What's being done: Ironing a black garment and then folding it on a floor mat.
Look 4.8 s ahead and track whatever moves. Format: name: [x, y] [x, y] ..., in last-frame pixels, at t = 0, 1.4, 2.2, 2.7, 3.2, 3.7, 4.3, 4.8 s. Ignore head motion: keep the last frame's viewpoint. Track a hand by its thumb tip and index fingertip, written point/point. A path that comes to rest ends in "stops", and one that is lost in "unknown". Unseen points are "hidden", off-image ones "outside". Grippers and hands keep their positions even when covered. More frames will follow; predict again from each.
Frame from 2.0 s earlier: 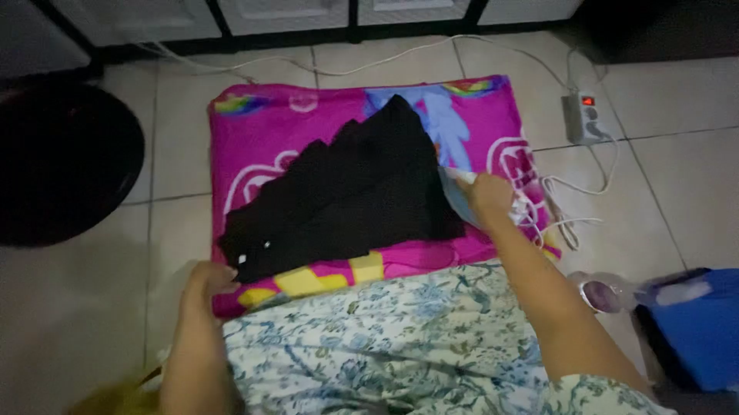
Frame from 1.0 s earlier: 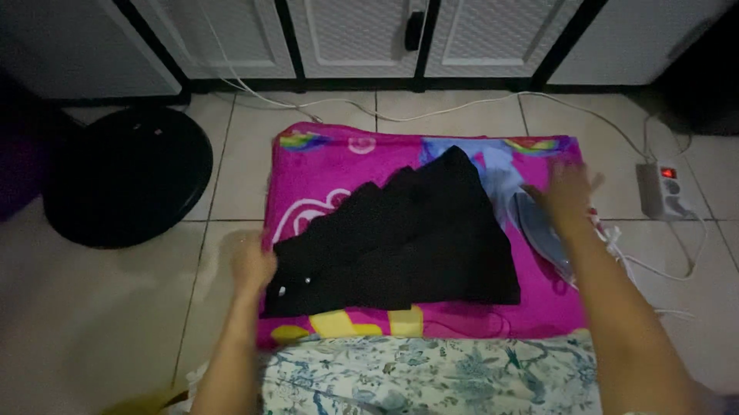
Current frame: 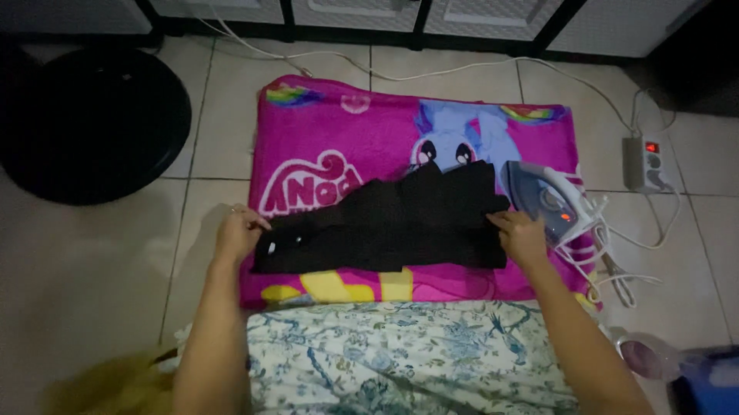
black ruffled garment: [387, 225] [386, 235] [384, 221] [387, 227] [381, 236] [364, 248] [368, 251] [376, 230]
blue and white iron: [550, 204] [550, 204] [550, 204] [539, 197] [403, 192] [369, 231] [353, 215] [475, 212]
left hand: [261, 229]/[265, 223] [263, 215]/[265, 215] [261, 226]/[267, 216] [266, 224]/[268, 220] [270, 228]/[259, 222] [265, 214]/[251, 213] [260, 218]/[252, 217] [260, 222]/[253, 221]
right hand: [503, 226]/[491, 212] [507, 255]/[501, 242] [411, 214]/[420, 186] [556, 185]/[572, 175] [375, 190]/[411, 170] [350, 231]/[378, 216] [325, 215]/[354, 204] [452, 195]/[483, 197]

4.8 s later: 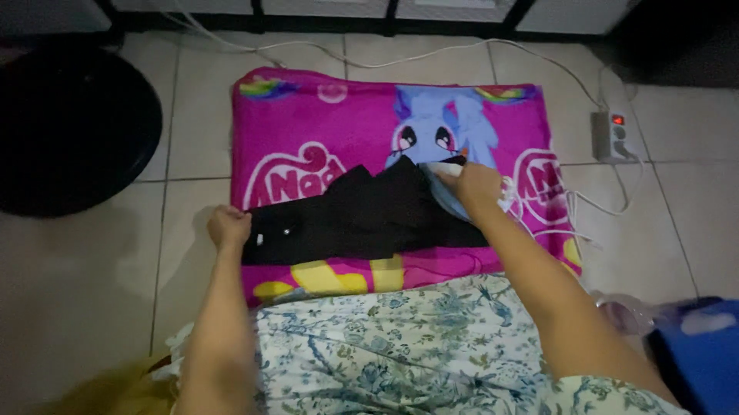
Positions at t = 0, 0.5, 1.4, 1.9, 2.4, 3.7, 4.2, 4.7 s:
black ruffled garment: [364, 216] [363, 214] [371, 213] [355, 209] [358, 200] [302, 216] [291, 223] [299, 223]
blue and white iron: [460, 188] [535, 183] [536, 191] stops
left hand: [247, 216]/[239, 216] [246, 216]/[236, 215] [247, 209]/[234, 198] [410, 207]/[391, 178] [327, 155]/[335, 157] [251, 221]/[225, 203] [240, 225]/[224, 203] [273, 204]/[266, 189]
right hand: [436, 173]/[466, 174] [529, 156]/[556, 171] [484, 182]/[495, 177] [448, 201]/[446, 200] [384, 179]/[386, 165] [285, 245]/[280, 219] [327, 213]/[329, 193] [356, 201]/[357, 197]

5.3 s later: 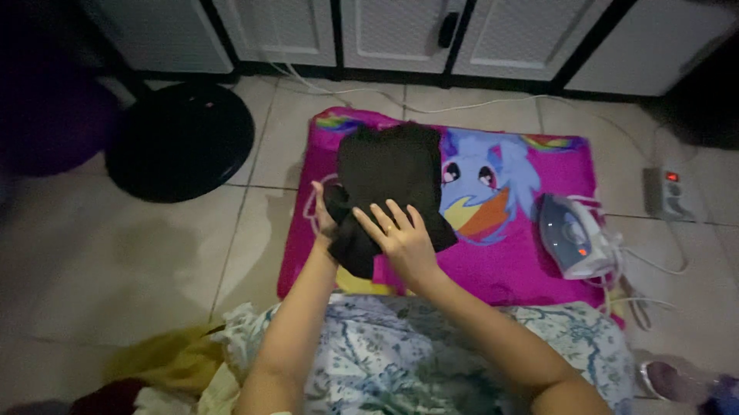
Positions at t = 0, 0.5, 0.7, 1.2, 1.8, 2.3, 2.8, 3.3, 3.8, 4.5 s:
black ruffled garment: [389, 187] [430, 231] [431, 234] [431, 229] [431, 244] [436, 242] [432, 240] [432, 237] [434, 236] [444, 235]
blue and white iron: [575, 236] [575, 236] [575, 236] [575, 236] [575, 236] [575, 236] [581, 237] [710, 265] [693, 242] [669, 231]
left hand: [311, 179]/[352, 173] [389, 232]/[371, 228] [411, 247]/[393, 245] [420, 242]/[402, 226] [423, 231]/[410, 206] [424, 218]/[418, 210] [418, 222]/[411, 219] [421, 220]/[415, 218] [415, 214]/[408, 208] [425, 209]/[428, 211]
right hand: [378, 233]/[357, 208] [418, 297]/[411, 256] [448, 269]/[460, 241] [458, 257]/[471, 256] [456, 252]/[474, 233] [464, 246]/[465, 247] [600, 234]/[612, 224] [715, 279]/[727, 274] [665, 250]/[702, 260] [655, 246]/[690, 258]

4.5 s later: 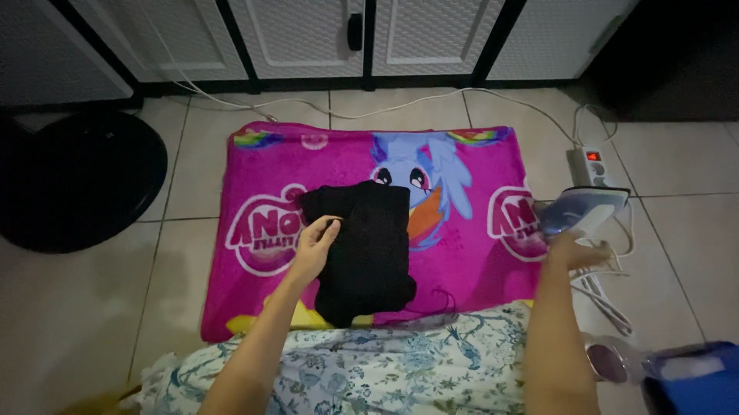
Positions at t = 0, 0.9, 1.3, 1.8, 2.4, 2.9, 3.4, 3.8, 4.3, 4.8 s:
black ruffled garment: [361, 248] [380, 186] [379, 228] [565, 133] [391, 222] [379, 225] [378, 224] [375, 219] [370, 226] [370, 226]
left hand: [338, 223]/[343, 224] [279, 146]/[285, 137] [318, 96]/[323, 80] [561, 144]/[539, 133] [269, 257]/[259, 257] [278, 298]/[277, 288] [283, 209]/[258, 213] [256, 199]/[247, 209] [274, 241]/[262, 217] [278, 268]/[288, 245]
right hand: [571, 227]/[601, 235] [486, 141]/[495, 135] [504, 162]/[520, 125] [711, 29]/[703, 25] [281, 216]/[286, 188] [434, 244]/[451, 224] [406, 250]/[413, 221] [406, 247]/[410, 222] [427, 252]/[438, 226] [420, 329]/[409, 273]

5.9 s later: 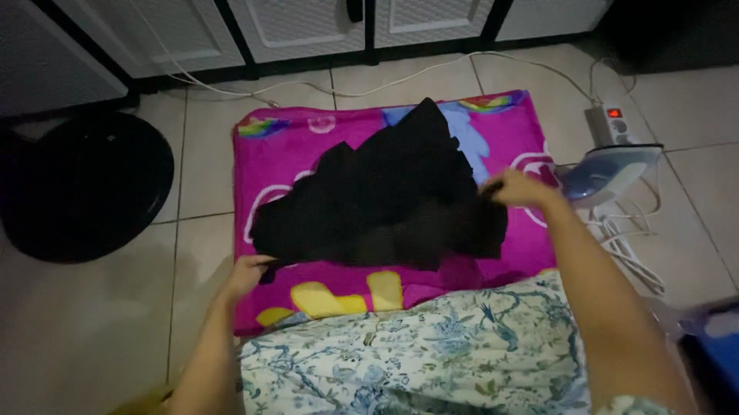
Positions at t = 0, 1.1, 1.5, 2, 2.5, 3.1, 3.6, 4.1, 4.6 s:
black ruffled garment: [383, 198] [378, 195] [377, 193] [379, 196] [372, 203] [371, 201] [372, 202] [373, 203] [388, 215]
left hand: [265, 268]/[280, 255] [270, 259]/[265, 265] [266, 254]/[269, 257] [266, 260]/[261, 263] [271, 260]/[259, 259] [266, 261]/[262, 260] [247, 225]/[237, 212] [263, 197]/[261, 199] [252, 236]/[261, 226]
right hand: [496, 199]/[480, 191] [402, 227]/[395, 194] [468, 230]/[459, 189] [487, 222]/[468, 208] [432, 206]/[434, 175] [437, 195]/[439, 168] [435, 166]/[443, 142] [405, 135]/[404, 127] [482, 184]/[467, 171]

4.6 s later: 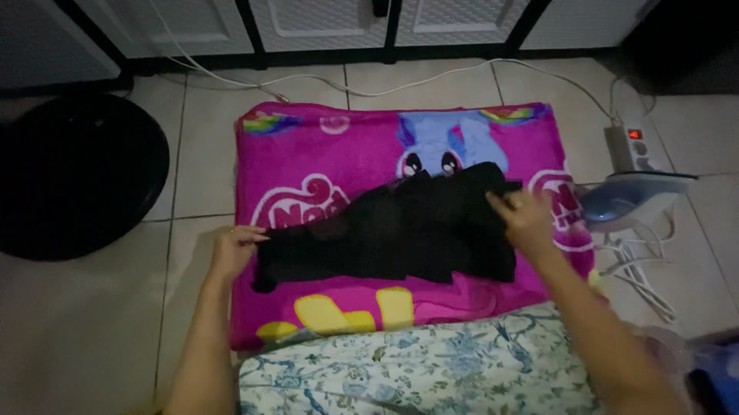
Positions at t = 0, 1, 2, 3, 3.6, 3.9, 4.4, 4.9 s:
black ruffled garment: [398, 231] [390, 236] [403, 231] [404, 231] [422, 231] [440, 227] stops
left hand: [254, 245]/[265, 235] [270, 242]/[261, 232] [292, 240]/[250, 242] [291, 232]/[247, 226] [330, 224]/[309, 210] [390, 222]/[380, 215] [350, 223]/[344, 214] [366, 237]/[339, 230]
right hand: [504, 210]/[489, 195] [424, 207]/[430, 173] [394, 221]/[394, 196] [332, 240]/[339, 209] [356, 217]/[347, 203] [413, 195]/[382, 199] [399, 215]/[395, 210] [369, 240]/[379, 210]

